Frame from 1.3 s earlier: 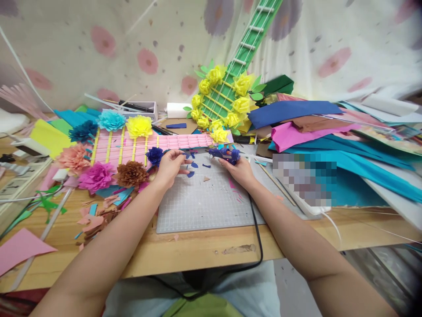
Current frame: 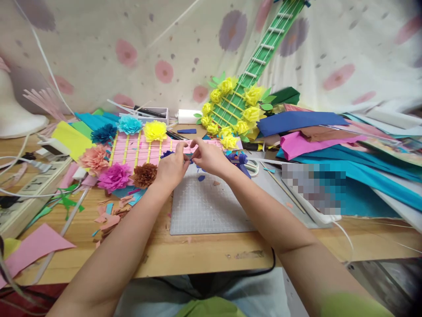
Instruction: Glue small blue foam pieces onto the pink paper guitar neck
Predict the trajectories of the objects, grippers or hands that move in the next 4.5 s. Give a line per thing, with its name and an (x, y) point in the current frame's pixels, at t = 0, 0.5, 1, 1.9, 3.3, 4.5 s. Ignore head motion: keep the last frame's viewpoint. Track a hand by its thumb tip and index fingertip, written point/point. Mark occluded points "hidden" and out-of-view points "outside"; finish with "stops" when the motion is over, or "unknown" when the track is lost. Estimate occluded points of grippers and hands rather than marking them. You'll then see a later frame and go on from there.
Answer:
small blue foam piece: (189, 156) (187, 148) (179, 153) (173, 159) stops
left hand: (188, 163)/(187, 147) (183, 159)/(182, 152) (170, 159)/(173, 160) (168, 159)/(170, 159) (168, 158)/(170, 157) (204, 169)/(209, 168)
right hand: (198, 160)/(190, 150) (191, 146)/(196, 139) (183, 153)/(189, 149) (178, 158)/(182, 154) (186, 160)/(185, 149) (241, 170)/(252, 171)

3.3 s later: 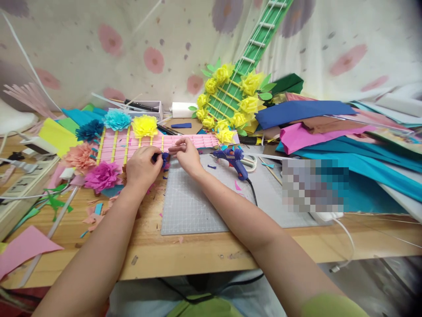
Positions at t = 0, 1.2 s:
left hand: (158, 155)/(161, 154) (198, 166)/(204, 165)
right hand: (179, 156)/(177, 145) (237, 166)/(249, 167)

